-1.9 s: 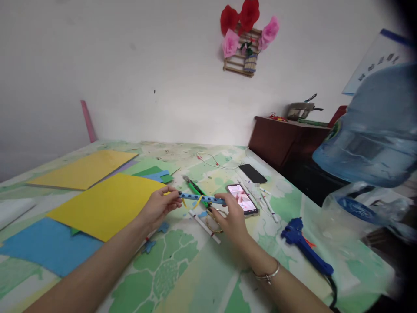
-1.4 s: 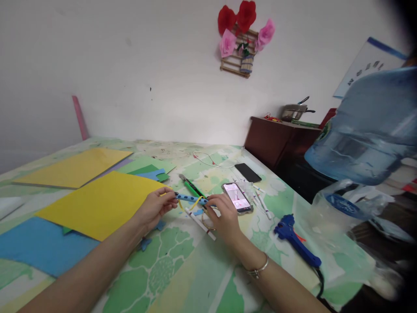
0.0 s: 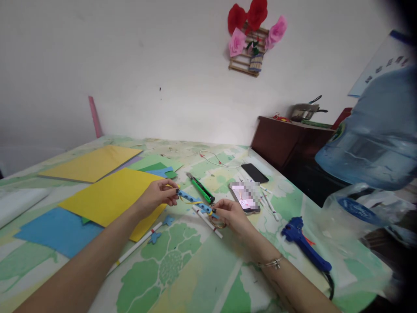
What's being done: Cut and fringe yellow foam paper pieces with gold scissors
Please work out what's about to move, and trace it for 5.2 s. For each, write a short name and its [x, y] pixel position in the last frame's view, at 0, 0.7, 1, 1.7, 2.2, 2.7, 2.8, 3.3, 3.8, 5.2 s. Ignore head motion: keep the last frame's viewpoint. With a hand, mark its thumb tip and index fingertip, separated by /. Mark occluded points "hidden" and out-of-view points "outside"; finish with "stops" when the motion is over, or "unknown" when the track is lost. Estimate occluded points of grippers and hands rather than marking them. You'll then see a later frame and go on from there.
blue paper tube with black dots: [198, 204] [198, 204] [198, 204] [198, 204] [198, 204] [198, 209] [199, 212] [200, 217] [201, 217] [205, 223]
thin yellow foam strip: [197, 203] [197, 203] [197, 204] [196, 203] [196, 203] [198, 210] [198, 211] [198, 216] [200, 216] [198, 225]
left hand: [180, 190]/[178, 189] [181, 189]/[179, 189] [181, 190]/[179, 190] [181, 189]/[179, 190] [181, 189]/[180, 189] [182, 190]/[182, 190] [183, 191]/[183, 191] [186, 194]/[186, 193] [186, 194]/[187, 193] [188, 199]/[189, 199]
right hand: [213, 210]/[216, 210] [212, 211]/[216, 211] [212, 211]/[215, 211] [212, 211]/[216, 210] [214, 212]/[217, 210] [211, 219]/[214, 216] [210, 223]/[213, 219] [213, 231]/[215, 226] [214, 231]/[215, 225] [299, 240]/[305, 232]

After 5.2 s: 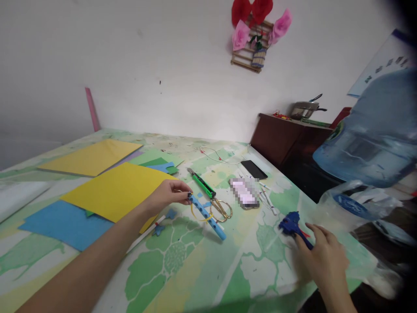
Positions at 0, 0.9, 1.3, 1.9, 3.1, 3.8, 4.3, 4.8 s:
blue paper tube with black dots: [207, 217] [210, 228] [212, 232] [205, 199] [200, 207] stops
thin yellow foam strip: [201, 218] [205, 229] [205, 233] [215, 220] [187, 219] [199, 192] [186, 225] [187, 223]
left hand: [191, 194]/[192, 193] [198, 198]/[199, 198] [197, 199]/[200, 198] [188, 184]/[191, 179] [197, 189]/[191, 189] [198, 193]/[197, 194] stops
right hand: [296, 233]/[301, 225] [205, 201]/[195, 198] [203, 200]/[196, 200] [247, 178]/[247, 176] [200, 190]/[200, 191] [210, 196]/[207, 192] [299, 238]/[301, 226] [288, 235]/[293, 225]

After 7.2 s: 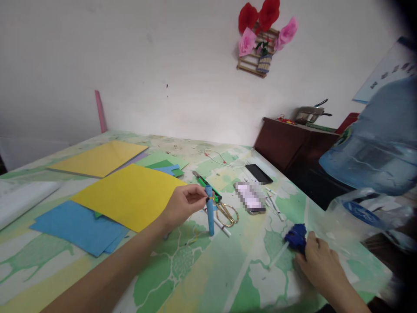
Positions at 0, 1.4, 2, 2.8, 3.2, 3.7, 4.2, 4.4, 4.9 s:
blue paper tube with black dots: [210, 211] [215, 203] stops
thin yellow foam strip: [194, 237] [208, 193] [208, 193] [194, 219] [185, 236] [188, 235] hidden hidden hidden
blue hot glue gun: [300, 240] [305, 250] stops
left hand: [209, 199]/[208, 199] [207, 191]/[205, 196] [205, 193]/[204, 198] [208, 193]/[203, 200] [207, 193]/[202, 201] [209, 193]/[207, 195] stops
right hand: [302, 247]/[309, 233] [211, 206]/[205, 200] [209, 206]/[207, 197] [210, 206]/[208, 195] [210, 206]/[207, 197] [210, 207]/[205, 203] [208, 208]/[204, 205] [209, 207]/[203, 209] [209, 208]/[204, 211]

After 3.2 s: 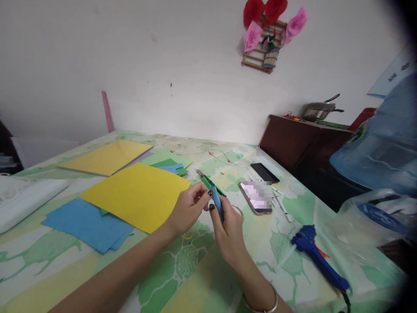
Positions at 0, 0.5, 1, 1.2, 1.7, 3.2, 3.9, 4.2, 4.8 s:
blue paper tube with black dots: [218, 204] [218, 204] [216, 206] [217, 205] [216, 205] [226, 214] [221, 219] stops
thin yellow foam strip: [189, 236] [192, 235] hidden hidden hidden [220, 189] [225, 229] stops
left hand: [211, 192]/[206, 201] [213, 192]/[211, 194] [212, 193]/[216, 194] [212, 194]/[216, 193] [214, 195]/[217, 194] [202, 182]/[202, 179] [195, 179]/[193, 194] [203, 184]/[208, 188] [207, 194]/[205, 196]
right hand: [214, 206]/[211, 196] [214, 207]/[209, 202] [212, 208]/[208, 205] [213, 207]/[207, 209] [213, 208]/[208, 211] [225, 201]/[218, 197] [222, 207]/[219, 205] stops

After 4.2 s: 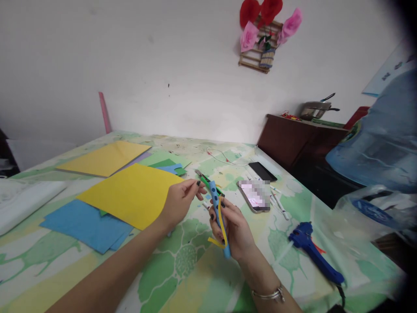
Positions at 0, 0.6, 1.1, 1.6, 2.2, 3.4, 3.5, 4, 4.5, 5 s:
blue paper tube with black dots: [220, 218] [219, 218] [216, 219] [214, 215] [215, 215] [208, 200] stops
thin yellow foam strip: [223, 226] [223, 226] [215, 229] [185, 208] [191, 215] [195, 196] [195, 196] [197, 195] [197, 192] [200, 191]
left hand: [201, 183]/[207, 188] [206, 193]/[203, 195] [209, 189]/[216, 185] [201, 181]/[207, 181] [201, 182]/[208, 182] [195, 176]/[200, 173] [195, 176]/[200, 173] [193, 175]/[198, 173] stops
right hand: [220, 205]/[219, 203] [220, 206]/[219, 204] [216, 207]/[213, 204] [200, 225]/[193, 224] [199, 227]/[197, 225] [223, 211]/[222, 209] [223, 212]/[221, 212] [224, 221]/[216, 220] [220, 221]/[211, 220] [219, 221]/[210, 221]

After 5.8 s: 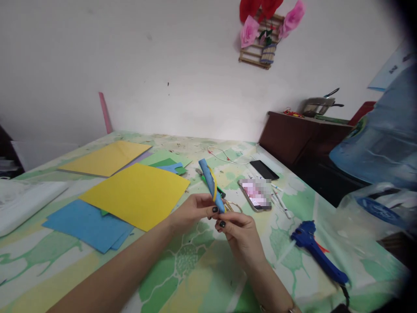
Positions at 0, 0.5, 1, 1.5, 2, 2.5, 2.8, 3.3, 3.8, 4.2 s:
thin yellow foam strip: [215, 186] [214, 197] [213, 198] [210, 196] [210, 195] [212, 196] stops
left hand: [220, 209]/[228, 205] [220, 215]/[224, 215] [220, 212]/[223, 210] [219, 205]/[220, 205] [219, 203]/[218, 203] [220, 207]/[220, 206] [222, 207]/[221, 206] [222, 210]/[221, 207] [221, 210]/[223, 208] [218, 208]/[219, 208]
right hand: [220, 224]/[221, 216] [226, 221]/[227, 215] [227, 216]/[222, 213] [228, 211]/[220, 202] [222, 218]/[221, 207] stops

